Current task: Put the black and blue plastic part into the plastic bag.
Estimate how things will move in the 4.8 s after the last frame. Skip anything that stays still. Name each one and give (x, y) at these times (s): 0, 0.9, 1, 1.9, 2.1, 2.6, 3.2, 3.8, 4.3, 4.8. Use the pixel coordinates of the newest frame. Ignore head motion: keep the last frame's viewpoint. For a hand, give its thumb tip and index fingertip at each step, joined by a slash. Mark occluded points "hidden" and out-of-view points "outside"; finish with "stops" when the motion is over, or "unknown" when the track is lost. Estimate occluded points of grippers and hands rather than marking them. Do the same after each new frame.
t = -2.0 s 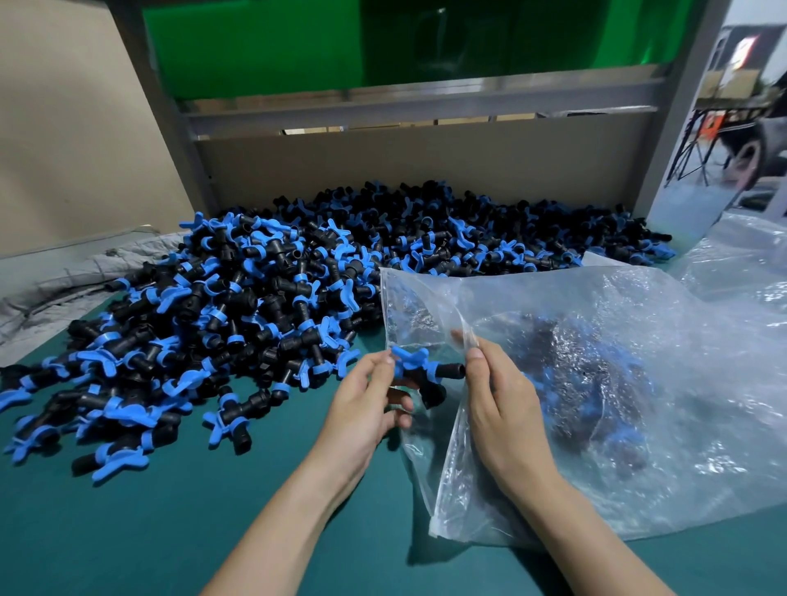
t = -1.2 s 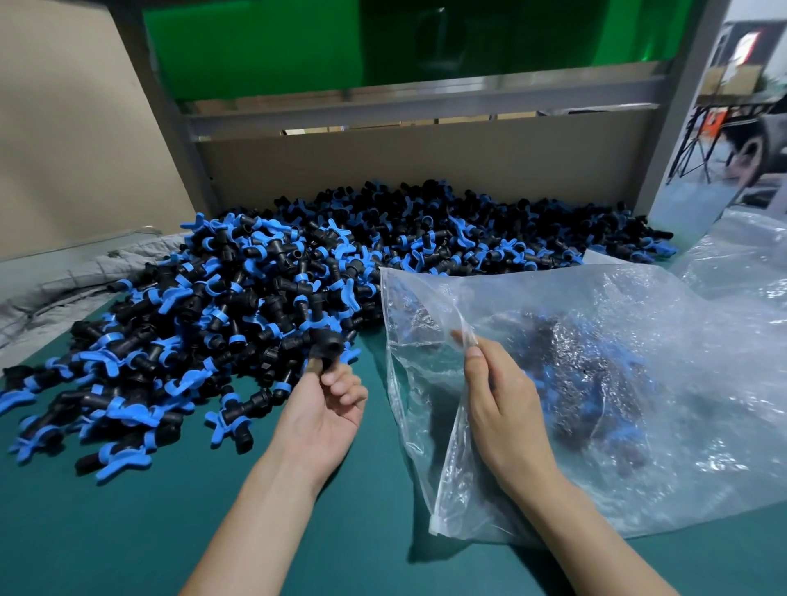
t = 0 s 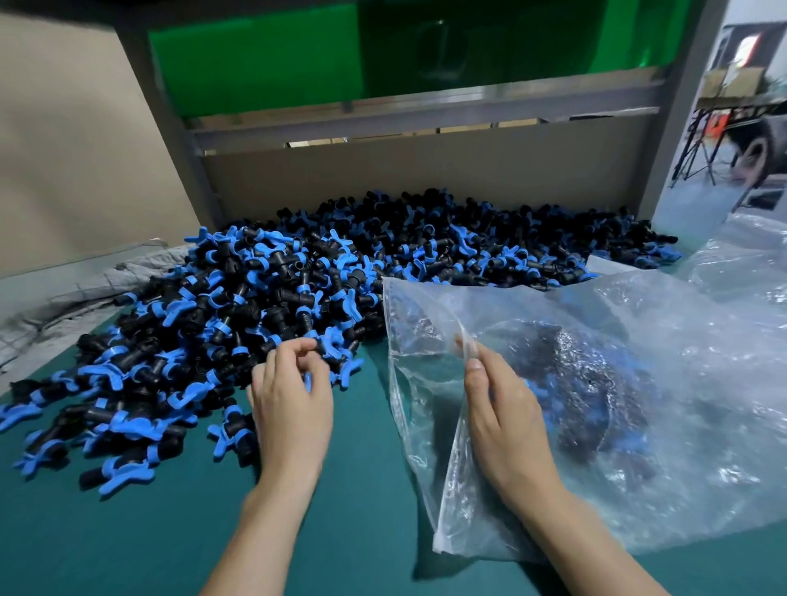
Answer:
clear plastic zip bag: (590, 412) (583, 409) (584, 408) (584, 409) (582, 410) (584, 411) (602, 400) (584, 416) stops
black and blue plastic valve: hidden hidden hidden (315, 340) (287, 344) (388, 337) hidden hidden hidden hidden
black and blue plastic valve: hidden hidden hidden hidden hidden hidden (301, 378) hidden hidden (318, 342)
left hand: (313, 354)/(315, 348) (309, 391)/(312, 366) (313, 386)/(314, 361) (292, 349)/(304, 349) (312, 358)/(321, 351) (346, 353)/(359, 343) (507, 311)/(523, 334) (321, 381)/(325, 369) (321, 369)/(312, 369) (320, 363)/(326, 363)
right hand: (476, 360)/(453, 360) (473, 358)/(450, 339) (473, 357)/(450, 335) (473, 358)/(457, 331) (473, 358)/(457, 330) (483, 355)/(459, 341) (529, 333)/(505, 304) (470, 401)/(421, 346) (459, 406)/(437, 403) (458, 386)/(447, 390)

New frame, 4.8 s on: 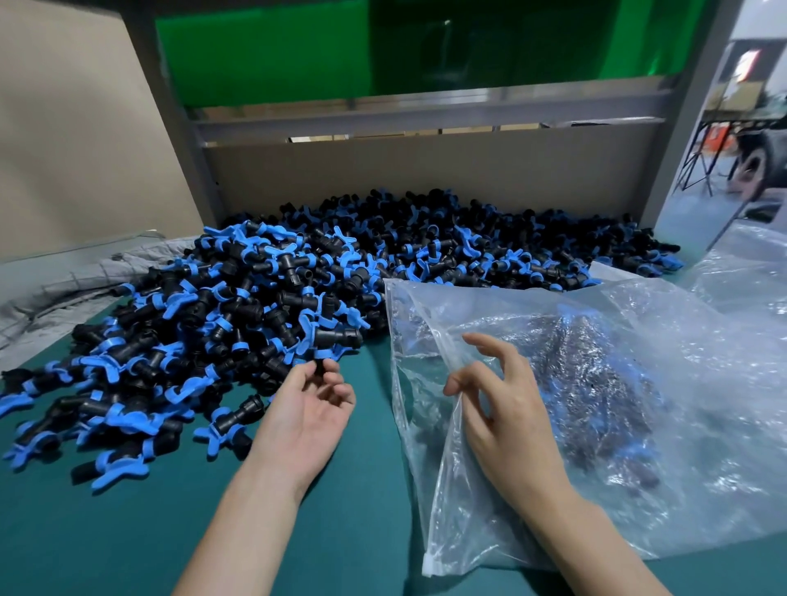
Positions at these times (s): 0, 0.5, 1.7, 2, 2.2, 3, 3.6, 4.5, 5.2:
clear plastic zip bag: (590, 418) (589, 418) (607, 413) (600, 415) (597, 413) (593, 416) (612, 411) (605, 420) (602, 419)
black and blue plastic valve: (323, 339) (359, 361) hidden hidden hidden hidden hidden hidden hidden
black and blue plastic valve: (348, 368) (348, 368) (348, 368) (363, 379) (352, 363) (311, 358) (469, 365) hidden hidden
left hand: (322, 360)/(328, 361) (342, 352)/(351, 369) (339, 369)/(355, 363) (352, 396)/(341, 388) (337, 364)/(338, 365) (333, 384)/(341, 369) (451, 370)/(456, 357) (320, 371)/(311, 355) (327, 390)/(317, 363)
right hand: (463, 388)/(451, 392) (468, 381)/(455, 387) (474, 376)/(457, 382) (476, 380)/(461, 386) (474, 381)/(461, 388) (475, 382)/(459, 387) (518, 358)/(494, 355) (471, 384)/(454, 393) (469, 386)/(456, 398)

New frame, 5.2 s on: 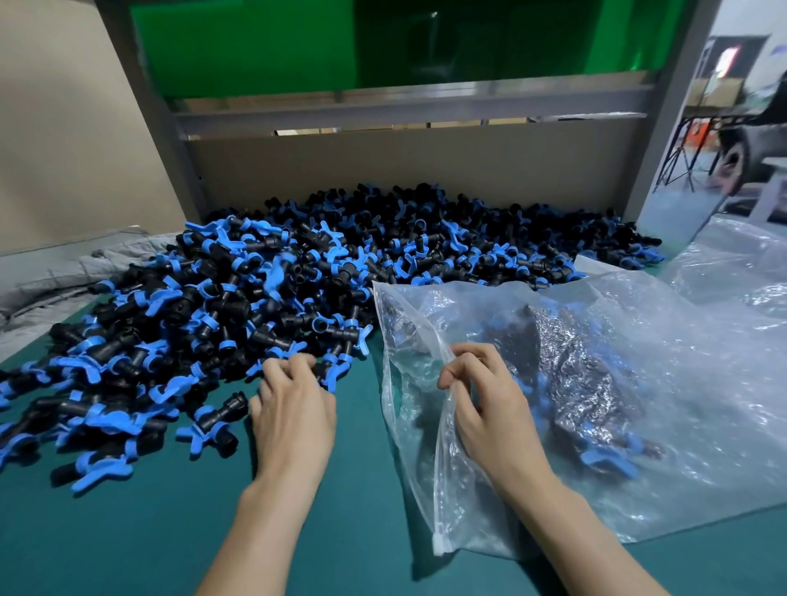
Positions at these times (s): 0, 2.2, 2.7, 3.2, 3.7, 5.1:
clear plastic zip bag: (584, 409) (594, 404) (579, 409) (573, 407) (578, 408) (608, 400)
black and blue plastic valve: hidden (367, 351) (367, 351) (362, 372) (318, 328) (460, 345)
left hand: (315, 386)/(304, 359) (488, 369)/(493, 378) (344, 367)/(354, 341) (343, 378)/(340, 358) (305, 345)/(331, 348) (459, 362)/(457, 350)
right hand: (456, 379)/(442, 391) (481, 368)/(461, 366) (461, 381)/(445, 388) (458, 380)/(446, 390) (460, 380)/(445, 389) (492, 353)/(475, 346)

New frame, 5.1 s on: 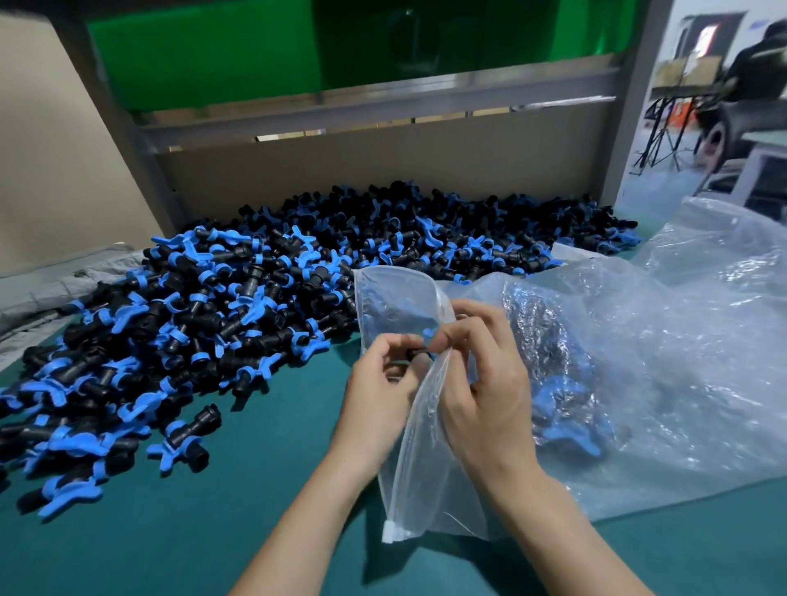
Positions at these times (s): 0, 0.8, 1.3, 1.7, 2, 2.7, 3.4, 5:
clear plastic zip bag: (568, 391) (588, 391) (566, 398) (551, 400) (546, 398) (546, 397) (553, 401) (558, 393)
black and blue plastic valve: (252, 376) (252, 376) (252, 376) (243, 376) (238, 354) (259, 340) (376, 387) hidden
right hand: (454, 350)/(436, 344) (445, 368)/(423, 359) (438, 369)/(420, 373) (436, 380)/(421, 388) (436, 382)/(420, 390) (433, 380)/(418, 390) (431, 376)/(414, 381) (436, 365)/(416, 369)

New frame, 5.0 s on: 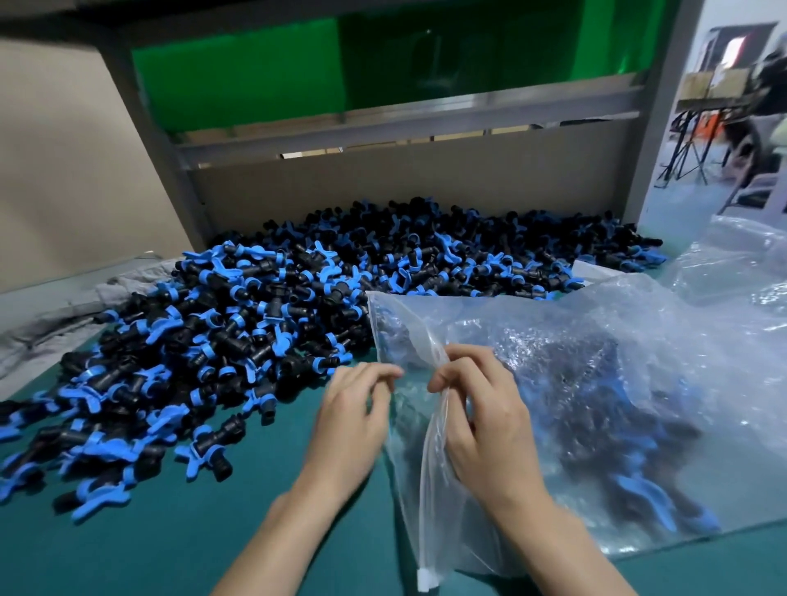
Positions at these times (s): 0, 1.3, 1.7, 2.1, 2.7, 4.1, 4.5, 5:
clear plastic zip bag: (578, 418) (557, 418) (560, 420) (561, 422) (557, 421) (578, 415) (571, 419) (558, 419)
black and blue plastic valve: hidden (276, 355) (383, 364) (389, 366) (322, 365) hidden hidden hidden
black and blue plastic valve: hidden hidden (278, 393) (278, 393) (278, 393) (278, 393) (278, 393) (308, 379)
left hand: (382, 384)/(399, 374) (304, 372)/(317, 368) (358, 381)/(371, 373) (362, 378)/(380, 382) (334, 371)/(350, 374) (361, 382)/(380, 371) (305, 402)/(276, 379) (282, 388)/(279, 383)
right hand: (454, 385)/(434, 388) (454, 398)/(435, 406) (452, 392)/(428, 389) (447, 396)/(421, 361) (452, 385)/(429, 384) (445, 390)/(421, 372) (451, 390)/(428, 382) (451, 389)/(428, 382)

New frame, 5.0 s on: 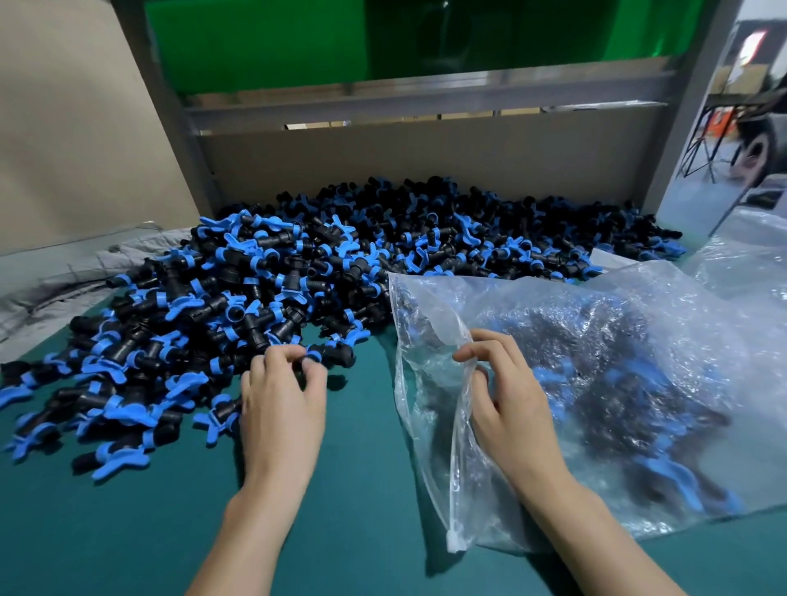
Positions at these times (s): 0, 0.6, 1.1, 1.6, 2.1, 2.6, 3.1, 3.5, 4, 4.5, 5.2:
clear plastic zip bag: (590, 399) (592, 400) (615, 401) (630, 407) (606, 403) (595, 407) (592, 406) (589, 406) (592, 404) (598, 399) (606, 400)
black and blue plastic valve: (330, 351) (346, 334) (442, 368) hidden hidden hidden hidden hidden hidden hidden hidden
black and blue plastic valve: hidden hidden (351, 339) (351, 339) (351, 339) (349, 327) (317, 330) (347, 322) (378, 319) (428, 354) hidden
left hand: (306, 359)/(301, 353) (337, 358)/(346, 357) (412, 367)/(421, 358) unknown
right hand: (479, 367)/(456, 358) (477, 368)/(455, 359) (503, 347)/(475, 327) (507, 356)/(480, 332) (474, 371)/(450, 367) (474, 375)/(452, 374) (474, 375)/(452, 374) (475, 373)/(453, 373) (475, 371)/(456, 370) (495, 358)/(467, 334) (483, 367)/(456, 340)

